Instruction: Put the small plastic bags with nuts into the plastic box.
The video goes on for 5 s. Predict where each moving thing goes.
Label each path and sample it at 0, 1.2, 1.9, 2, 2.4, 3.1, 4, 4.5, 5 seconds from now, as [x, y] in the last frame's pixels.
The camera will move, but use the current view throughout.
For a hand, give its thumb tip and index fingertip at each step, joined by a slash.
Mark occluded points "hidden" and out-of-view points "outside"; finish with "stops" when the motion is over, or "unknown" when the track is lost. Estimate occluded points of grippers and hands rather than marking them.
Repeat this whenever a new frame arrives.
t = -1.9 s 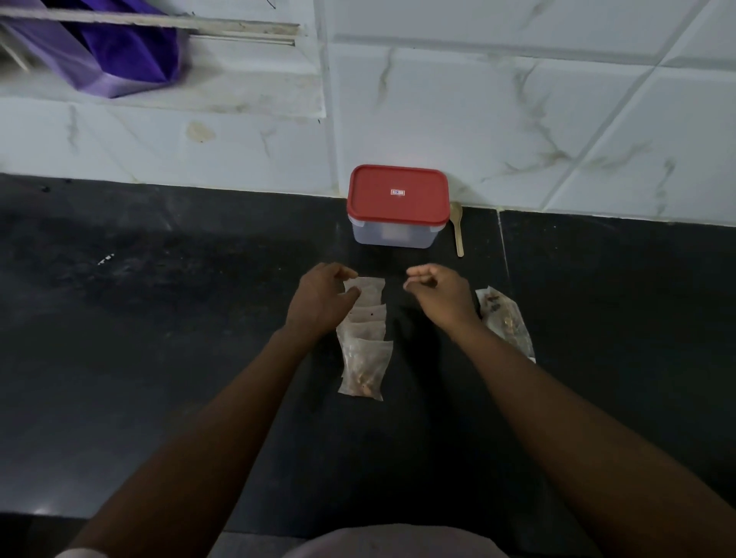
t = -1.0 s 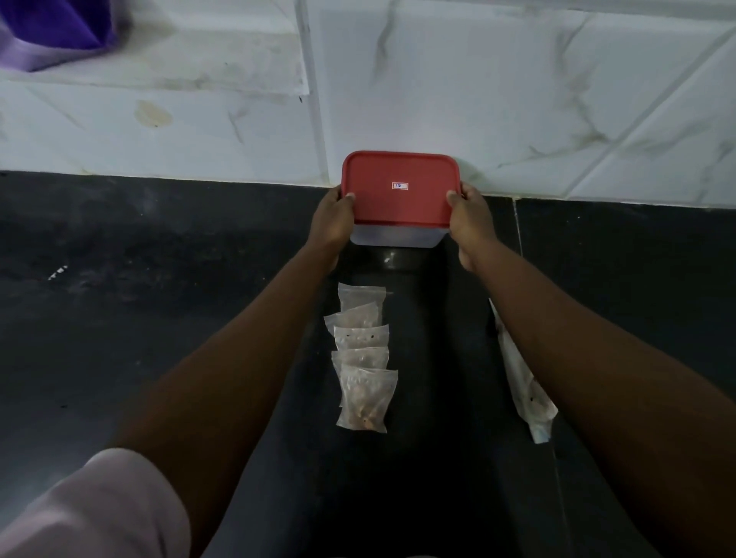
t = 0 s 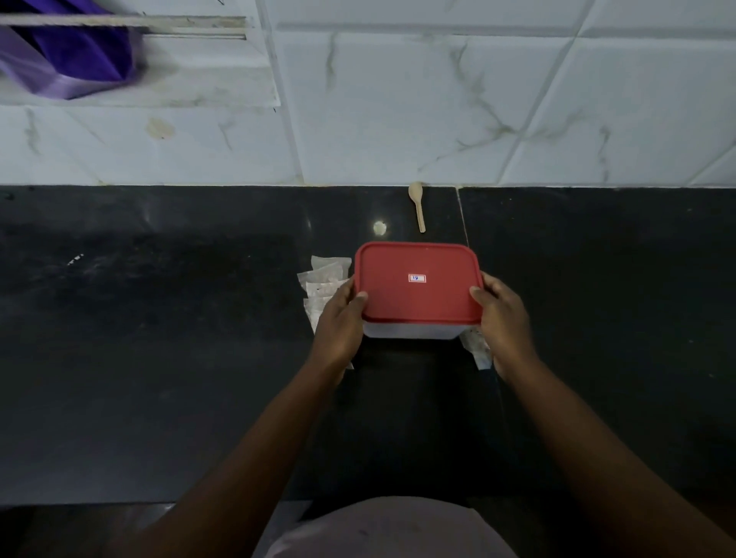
clear plastic box: [416, 327] hidden hidden [376, 341] [398, 325] [419, 324] stops
red plastic lid: [417, 282] [420, 317] [418, 312] [419, 310] [430, 291] [415, 234] [370, 214] stops
left hand: [358, 292]/[364, 273] [379, 357]/[375, 318] [380, 354]/[373, 324] [383, 354]/[375, 324] [381, 357]/[371, 325] [358, 306]/[353, 287] [318, 229]/[320, 205] [322, 231]/[322, 214] [322, 252]/[322, 246]
right hand: [477, 287]/[476, 270] [360, 360]/[373, 309] [369, 338]/[376, 310] [376, 326]/[380, 300] [393, 288]/[397, 275] [464, 197]/[448, 198] [419, 235]/[420, 224] [415, 235]/[413, 227] [377, 248]/[373, 243]

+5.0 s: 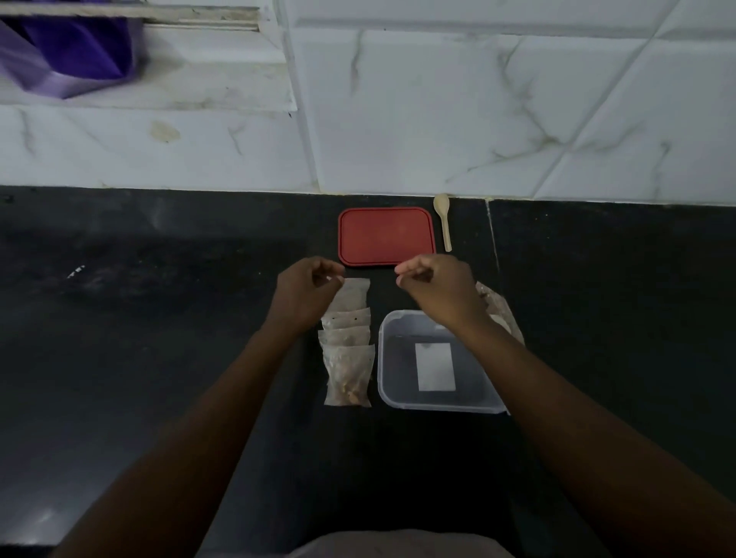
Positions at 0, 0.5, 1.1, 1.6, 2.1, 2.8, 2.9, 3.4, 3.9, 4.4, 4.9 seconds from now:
long plastic bag of nuts: [500, 313] [500, 313] [500, 313] [514, 347] [516, 347] [534, 291] [522, 291] [462, 353] [449, 360] stops
left hand: [339, 278]/[340, 271] [412, 319]/[415, 305] [499, 303]/[510, 298] [486, 303]/[490, 286] [476, 300]/[476, 297] [468, 241]/[462, 240] [448, 245]/[441, 242] [397, 337]/[393, 330] [394, 333]/[393, 332] [422, 363]/[426, 302] [422, 349]/[424, 296]
right hand: [402, 278]/[397, 271] [481, 319]/[476, 307] [533, 353]/[543, 336] [507, 359]/[516, 360] [514, 356]/[521, 352] [559, 300]/[548, 298] [548, 302]/[539, 292] [491, 336]/[494, 320] [472, 350]/[471, 331] [468, 364]/[454, 361] [438, 373]/[440, 341]

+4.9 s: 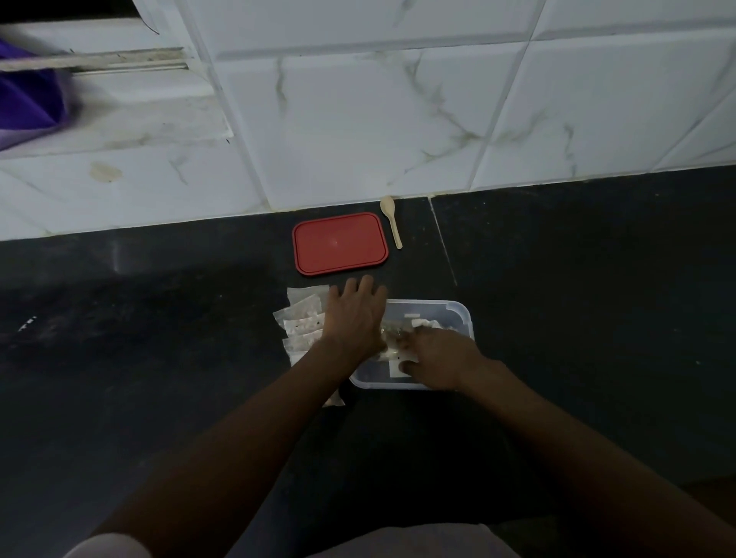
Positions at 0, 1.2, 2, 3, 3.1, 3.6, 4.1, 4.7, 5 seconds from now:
long plastic bag of nuts: [398, 339] [381, 345] stops
small plastic bag of nuts: [333, 398] [333, 398] [312, 385] [382, 362] stops
small plastic bag of nuts: [297, 347] [297, 347] [297, 347] [297, 347] [297, 347] [297, 347] [315, 356] [396, 292] [424, 336]
left hand: [384, 341]/[379, 292] [330, 304]/[332, 297] [300, 363]/[301, 359] [369, 341]/[366, 333] [370, 342]/[367, 327] [304, 329]/[305, 314] [303, 338]/[301, 336] [376, 279]/[381, 275] [401, 321]/[404, 317]
right hand: [402, 361]/[401, 331] [388, 315]/[380, 300] [326, 355]/[326, 355] [405, 353]/[397, 351] [400, 352]/[391, 350] [338, 307]/[329, 300] [326, 335]/[325, 333] [416, 283]/[410, 276] [443, 322]/[438, 317]

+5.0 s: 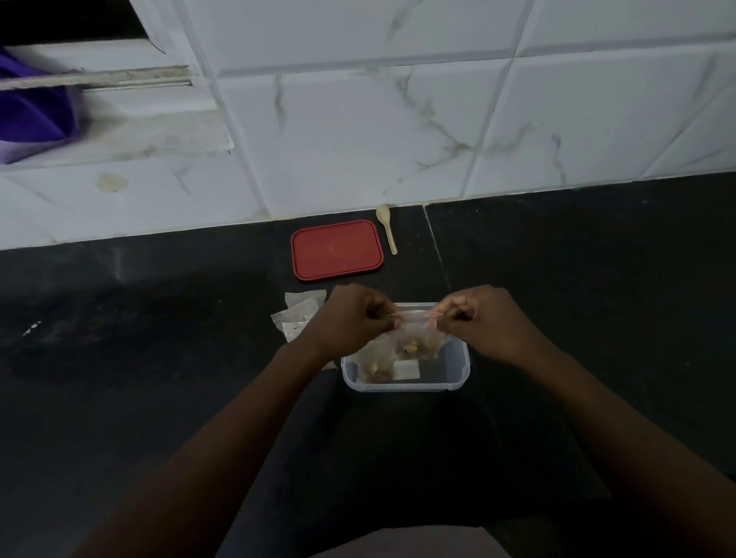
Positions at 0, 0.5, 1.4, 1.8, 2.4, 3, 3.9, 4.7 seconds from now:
small plastic bag of nuts: [415, 336] [413, 356] [402, 355] stops
small plastic bag of nuts: [294, 331] [294, 331] [305, 344] [311, 304] [417, 320] [430, 361] hidden [424, 364]
small plastic bag of nuts: [294, 316] [294, 316] [294, 316] [294, 316] [294, 316] [294, 316] [305, 326] [373, 303]
left hand: [394, 322]/[397, 319] [398, 337]/[398, 322] [294, 333]/[299, 320] [304, 300]/[304, 304] [403, 313]/[409, 309] [411, 347]/[416, 345] [289, 328]/[285, 309] [356, 291]/[360, 287]
right hand: [434, 322]/[429, 317] [429, 335]/[425, 333] [321, 325]/[321, 322] [330, 291]/[325, 292] [437, 309]/[434, 303] [443, 347]/[442, 340] [313, 310]/[310, 285] [387, 287]/[384, 286]

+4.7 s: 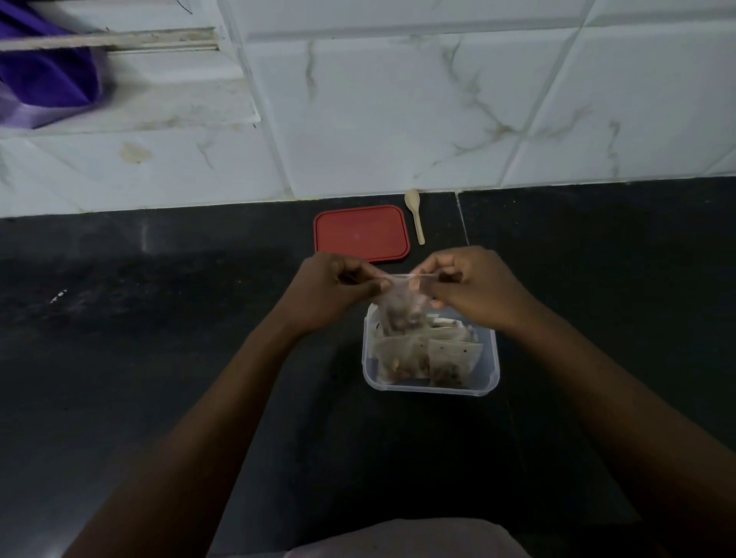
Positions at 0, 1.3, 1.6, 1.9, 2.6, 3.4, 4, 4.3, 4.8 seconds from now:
small plastic bag of nuts: [401, 303] [401, 361] stops
small plastic bag of nuts: [325, 287] [325, 287] [321, 296] [322, 277] [430, 315] [436, 360] stops
left hand: [382, 286]/[387, 283] [308, 289]/[302, 280] [302, 293]/[296, 299] [297, 276]/[302, 274] [401, 305]/[403, 305] [412, 347]/[418, 345] [361, 253]/[342, 237] [349, 244]/[316, 235] [347, 230]/[319, 224]
right hand: [416, 284]/[412, 283] [345, 274]/[341, 272] [328, 285]/[337, 285] [337, 268]/[338, 271] [450, 306]/[452, 313] [455, 353]/[444, 354] [410, 251]/[416, 236] [392, 241]/[403, 231] [404, 219]/[415, 221]

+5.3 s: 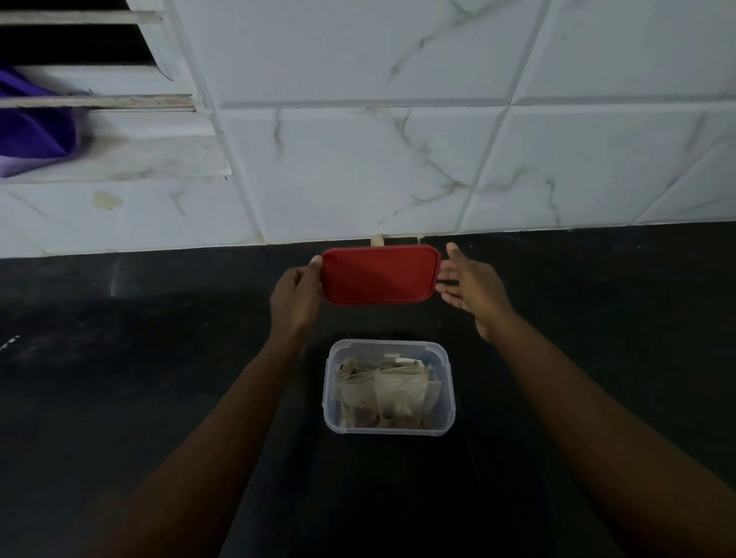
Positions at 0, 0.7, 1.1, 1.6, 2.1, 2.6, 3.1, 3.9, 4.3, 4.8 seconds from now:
clear plastic box: [389, 388] [389, 388] [389, 388] [389, 388] [389, 388] hidden hidden [357, 391] [337, 333] [329, 290]
red plastic lid: [379, 274] [400, 355] [393, 377] [390, 382] [391, 383] [392, 384] [390, 383] [353, 347] [332, 292] [324, 250]
left hand: [312, 259]/[321, 276] [339, 369]/[341, 348] [329, 390]/[335, 372] [323, 402]/[335, 380] [376, 373]/[353, 330] [387, 384]/[354, 329] [387, 383]/[354, 329] [294, 333]/[296, 317] [278, 277]/[282, 266] [276, 233]/[283, 230]
right hand: [450, 247]/[437, 267] [458, 369]/[463, 341] [453, 395]/[454, 368] [451, 398]/[451, 372] [410, 363]/[435, 326] [398, 368]/[435, 325] [395, 371]/[433, 324] [399, 318]/[400, 300] [371, 265]/[372, 253] [360, 223]/[358, 227]

